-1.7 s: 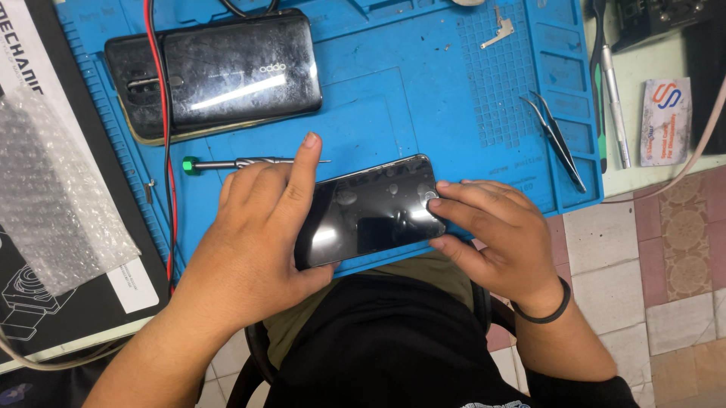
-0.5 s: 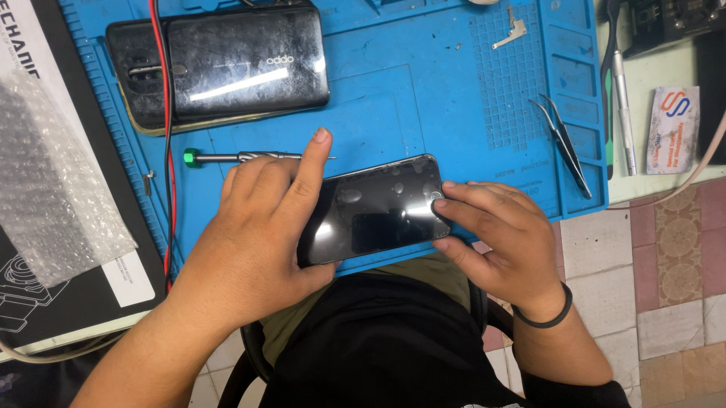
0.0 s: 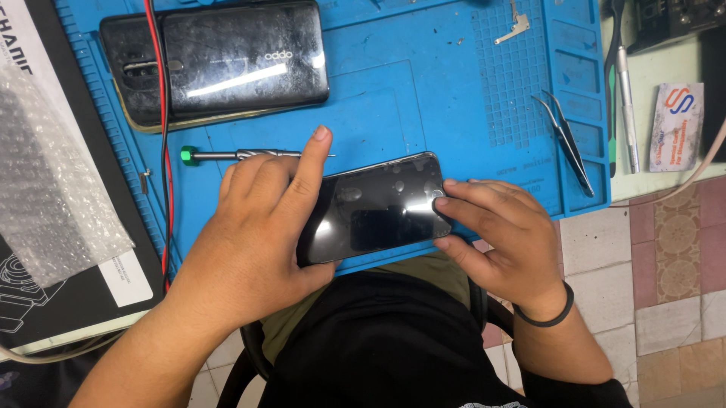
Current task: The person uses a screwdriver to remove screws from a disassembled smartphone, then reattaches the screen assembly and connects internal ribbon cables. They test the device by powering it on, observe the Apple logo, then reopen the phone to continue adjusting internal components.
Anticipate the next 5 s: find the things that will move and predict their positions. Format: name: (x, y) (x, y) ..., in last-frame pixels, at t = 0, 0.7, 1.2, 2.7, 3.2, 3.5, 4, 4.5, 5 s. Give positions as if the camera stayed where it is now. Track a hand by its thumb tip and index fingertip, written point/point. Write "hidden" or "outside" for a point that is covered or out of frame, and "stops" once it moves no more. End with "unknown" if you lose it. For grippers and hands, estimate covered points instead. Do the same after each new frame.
black iPhone with loose screen: (372, 209) (373, 207) (372, 208) (367, 208) (369, 209) (367, 208) (362, 207) (371, 212) (347, 187)
left hand: (333, 269)/(322, 134) (333, 269)/(323, 136) (332, 267)/(325, 136) (329, 267)/(263, 157) (326, 260)/(264, 158) (325, 261)/(262, 151) (326, 260)/(245, 144) (326, 260)/(251, 144) (327, 256)/(252, 141)
right hand: (432, 240)/(440, 204) (432, 241)/(440, 204) (431, 242)/(441, 204) (439, 235)/(465, 190) (446, 238)/(473, 190) (445, 235)/(470, 189) (439, 235)/(461, 198) (453, 242)/(471, 205) (382, 317)/(397, 221)

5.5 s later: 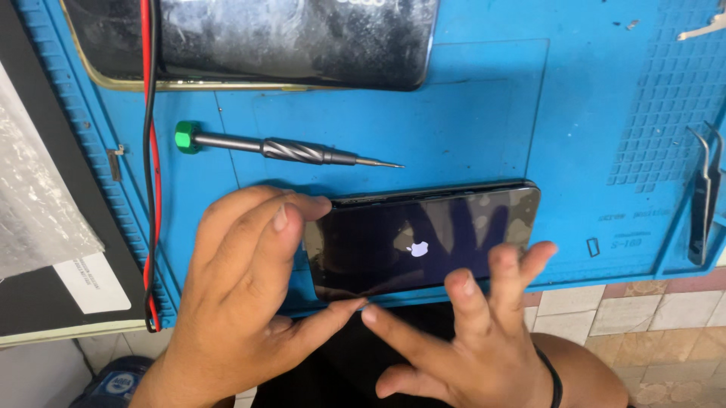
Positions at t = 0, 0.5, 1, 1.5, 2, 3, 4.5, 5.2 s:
black iPhone with loose screen: (420, 243) (415, 250) (416, 257) (423, 260) (416, 278) (405, 279) (395, 276) (396, 273)
L-shaped metal connector bracket: (706, 28) (706, 28) (706, 28) (706, 28) (706, 28) (679, 20) (464, 239) (449, 208)
left hand: (357, 297)/(294, 176) (350, 294)/(280, 188) (352, 297)/(306, 197) (356, 289)/(338, 236) (371, 274)/(383, 246) (391, 244)/(403, 212) (398, 231)/(412, 197) (399, 227)/(407, 188)
right hand: (382, 373)/(378, 305) (474, 313)/(540, 206) (479, 300)/(506, 202) (504, 284)/(512, 203) (538, 263)/(528, 183) (698, 29)/outside (478, 251)/(487, 237) (461, 210)/(473, 205)

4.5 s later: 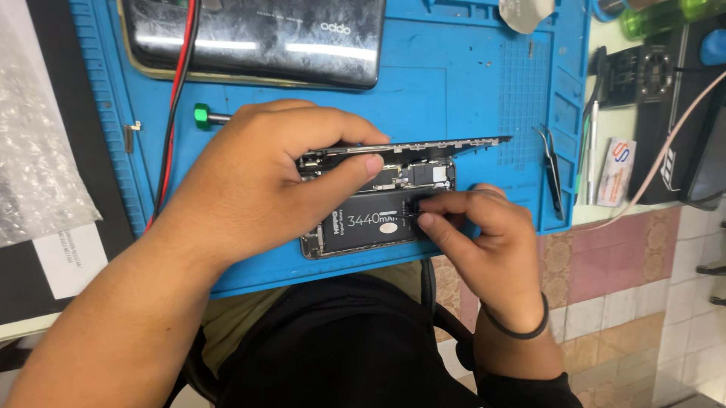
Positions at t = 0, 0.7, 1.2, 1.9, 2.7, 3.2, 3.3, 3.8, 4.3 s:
L-shaped metal connector bracket: (413, 210) (401, 177) (389, 183) (391, 183) (392, 183) (394, 184) (393, 184) (394, 183) (398, 180)
left hand: (375, 169)/(382, 147) (375, 167)/(378, 143) (375, 173)/(379, 146) (370, 177)/(375, 153) (371, 177)/(375, 150) (371, 175)/(377, 148) (370, 175)/(376, 148) (371, 177)/(376, 149) (345, 182)/(351, 149)
right hand: (423, 220)/(429, 207) (409, 183)/(417, 174) (368, 234)/(388, 191) (367, 233)/(386, 189) (364, 235)/(386, 189) (365, 234)/(386, 189) (366, 235)/(387, 190) (367, 236)/(387, 191) (449, 237)/(461, 215)

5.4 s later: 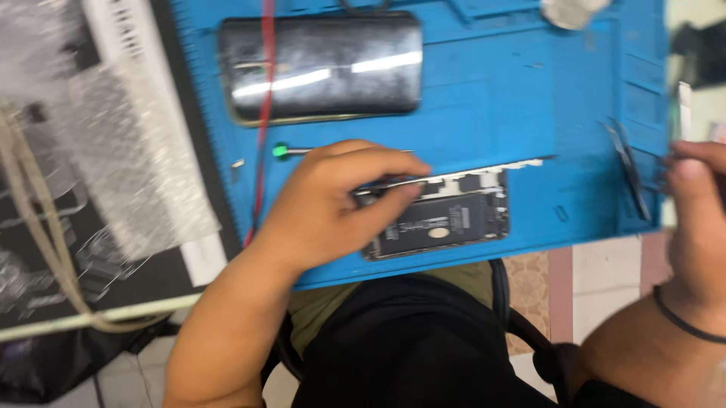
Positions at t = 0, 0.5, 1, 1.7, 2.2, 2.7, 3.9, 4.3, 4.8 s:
precision screwdriver with green cap: (295, 151) (295, 151) (295, 151) (295, 151) (304, 132) (313, 113) (666, 52) (630, 52) (611, 159)
left hand: (416, 196)/(424, 172) (426, 186)/(440, 165) (432, 187)/(444, 167) (422, 203)/(431, 181) (433, 195)/(440, 162) (429, 200)/(436, 177) (405, 210)/(410, 195) (410, 216)/(407, 196) (414, 207)/(417, 182)
right hand: (681, 166)/(676, 153) (663, 128)/(657, 114) (661, 131)/(654, 122) (601, 76)/(611, 47) (295, 145)/(280, 130) (333, 125)/(306, 95) (684, 61)/(708, 49) (641, 60)/(660, 50) (662, 159)/(651, 158)

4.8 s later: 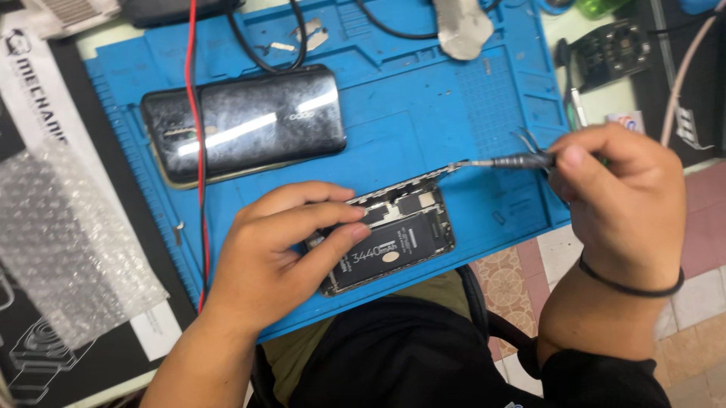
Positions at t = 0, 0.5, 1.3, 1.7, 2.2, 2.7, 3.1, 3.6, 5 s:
precision screwdriver with green cap: (528, 161) (450, 204) (444, 207) (441, 208) (441, 208) (488, 210) (443, 209) (429, 210) (408, 198)
left hand: (361, 235)/(359, 212) (370, 241)/(366, 215) (368, 236)/(362, 214) (367, 237)/(360, 218) (366, 237)/(358, 217) (350, 215)/(347, 180) (352, 215)/(350, 193) stops
right hand: (566, 154)/(559, 154) (489, 198)/(489, 194) (470, 203)/(470, 191) (467, 203)/(469, 193) (464, 214)/(471, 192) (521, 222)/(532, 191) (466, 215)/(473, 200) (456, 217)/(460, 199) (437, 221)/(463, 216)

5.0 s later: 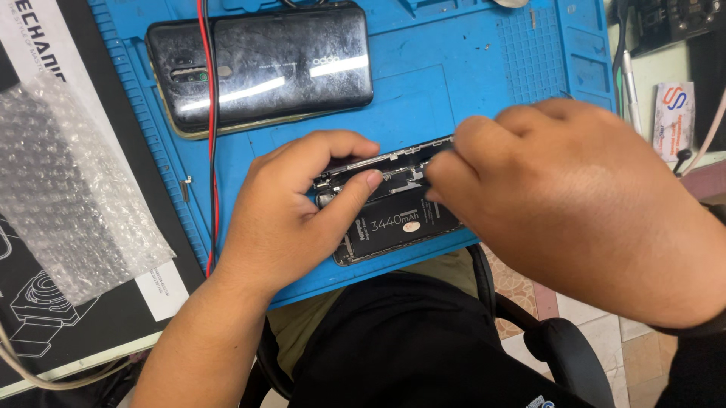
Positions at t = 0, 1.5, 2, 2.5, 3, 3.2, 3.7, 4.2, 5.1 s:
precision screwdriver with green cap: (440, 159) (694, 170) (486, 126) (468, 132) stops
tiny rectangular metal plate: (533, 19) (533, 19) (533, 19) (533, 19) (533, 19) (533, 19) (532, 20) (539, 18) (412, 219)
left hand: (377, 179)/(373, 153) (371, 185)/(365, 166) (362, 203)/(363, 180) (363, 205)/(362, 182) (362, 219)/(369, 192) (362, 231)/(373, 201) (372, 222)/(378, 193) (395, 187)/(387, 176) (396, 175)/(390, 167)
right hand: (466, 189)/(497, 183) (682, 195)/(695, 180) (493, 149)/(495, 121) (632, 109)/(628, 97) (609, 123)/(615, 104) (593, 104)/(598, 89) (540, 25)/(538, 15) (549, 23)/(557, 10) (434, 238)/(437, 231)

